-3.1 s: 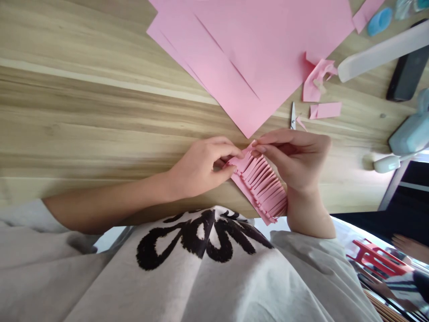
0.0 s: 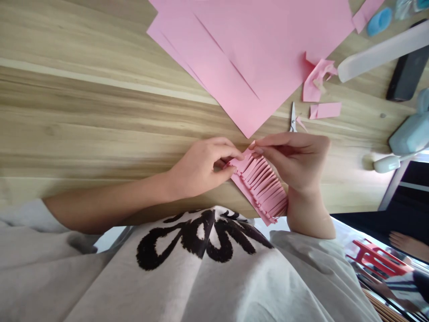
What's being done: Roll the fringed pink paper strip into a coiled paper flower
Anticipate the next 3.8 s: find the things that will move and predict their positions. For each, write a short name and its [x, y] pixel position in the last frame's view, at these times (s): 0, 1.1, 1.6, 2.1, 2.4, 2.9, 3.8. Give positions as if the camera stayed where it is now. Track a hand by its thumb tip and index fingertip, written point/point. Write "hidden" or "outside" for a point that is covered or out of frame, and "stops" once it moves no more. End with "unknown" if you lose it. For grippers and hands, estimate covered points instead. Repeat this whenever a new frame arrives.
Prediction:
left hand: [236, 166]/[246, 161] [235, 166]/[245, 162] [236, 166]/[246, 163] [236, 166]/[245, 166] [236, 166]/[244, 165] [237, 167]/[245, 168] [236, 168]/[243, 170]
right hand: [255, 150]/[257, 143] [255, 152]/[252, 148] [249, 156]/[248, 157] [246, 163]/[248, 164] [246, 164]/[247, 163] [248, 161]/[244, 164] [243, 166]/[246, 168]

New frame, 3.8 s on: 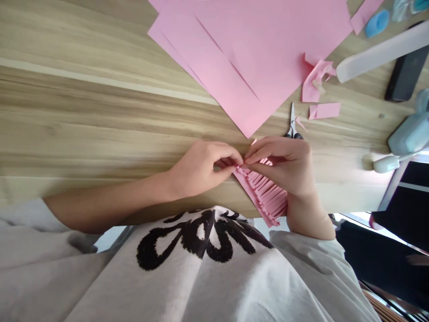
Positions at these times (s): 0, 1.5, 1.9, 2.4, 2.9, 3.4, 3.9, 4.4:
left hand: [236, 168]/[243, 170] [234, 167]/[240, 171] [233, 167]/[235, 165] [234, 167]/[235, 167] [234, 168]/[235, 167] [234, 168]/[236, 168] [232, 166]/[234, 167] [231, 164]/[232, 166]
right hand: [243, 166]/[246, 168] [243, 167]/[245, 169] [248, 166]/[244, 165] [244, 168]/[242, 169] [244, 167]/[242, 169] [241, 168]/[243, 172] [241, 171]/[236, 170] [241, 167]/[236, 167]

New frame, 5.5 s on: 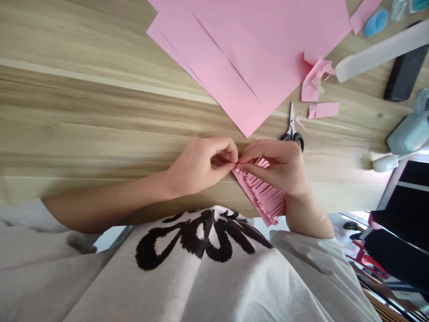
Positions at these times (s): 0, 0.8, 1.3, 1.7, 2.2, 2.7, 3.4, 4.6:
left hand: [231, 165]/[234, 166] [236, 171]/[239, 172] [234, 164]/[241, 167] [235, 164]/[241, 169] [238, 171]/[241, 169] [237, 180]/[246, 178] [236, 183]/[237, 187] [234, 180]/[241, 185]
right hand: [238, 169]/[240, 169] [236, 178]/[244, 169] [249, 160]/[256, 158] [258, 146]/[261, 144] [252, 156]/[265, 150] [249, 157]/[254, 156] stops

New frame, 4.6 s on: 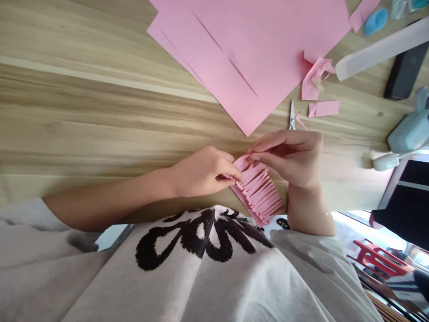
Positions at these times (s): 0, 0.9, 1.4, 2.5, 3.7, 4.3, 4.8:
left hand: [234, 179]/[242, 184] [236, 181]/[241, 183] [233, 181]/[236, 187] [238, 180]/[241, 184] [233, 191]/[240, 195] [235, 154]/[238, 154] [241, 165]/[242, 164]
right hand: [249, 158]/[254, 156] [249, 157]/[255, 155] [249, 156]/[253, 156] [250, 156]/[253, 154] [248, 158]/[252, 154] [247, 155]/[249, 150] [244, 161]/[245, 158]

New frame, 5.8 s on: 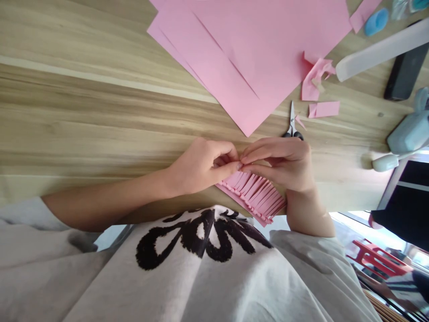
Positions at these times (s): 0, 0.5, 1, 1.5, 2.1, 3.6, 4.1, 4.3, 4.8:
right hand: [242, 171]/[241, 168] [247, 161]/[243, 158] [248, 160]/[244, 159] [248, 159]/[243, 160] [246, 162]/[245, 163] [239, 176]/[249, 175] [239, 176]/[249, 175] [237, 176]/[249, 176] [235, 179]/[247, 178]

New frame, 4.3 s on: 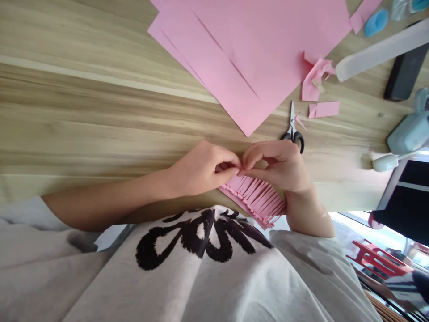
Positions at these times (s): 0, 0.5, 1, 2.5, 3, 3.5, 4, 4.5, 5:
left hand: [236, 170]/[241, 174] [240, 173]/[241, 178] [242, 175]/[235, 181] [237, 170]/[236, 176] [236, 171]/[238, 176] [235, 175]/[240, 177] [234, 173]/[241, 174] [239, 172]/[244, 170] [237, 177]/[240, 166]

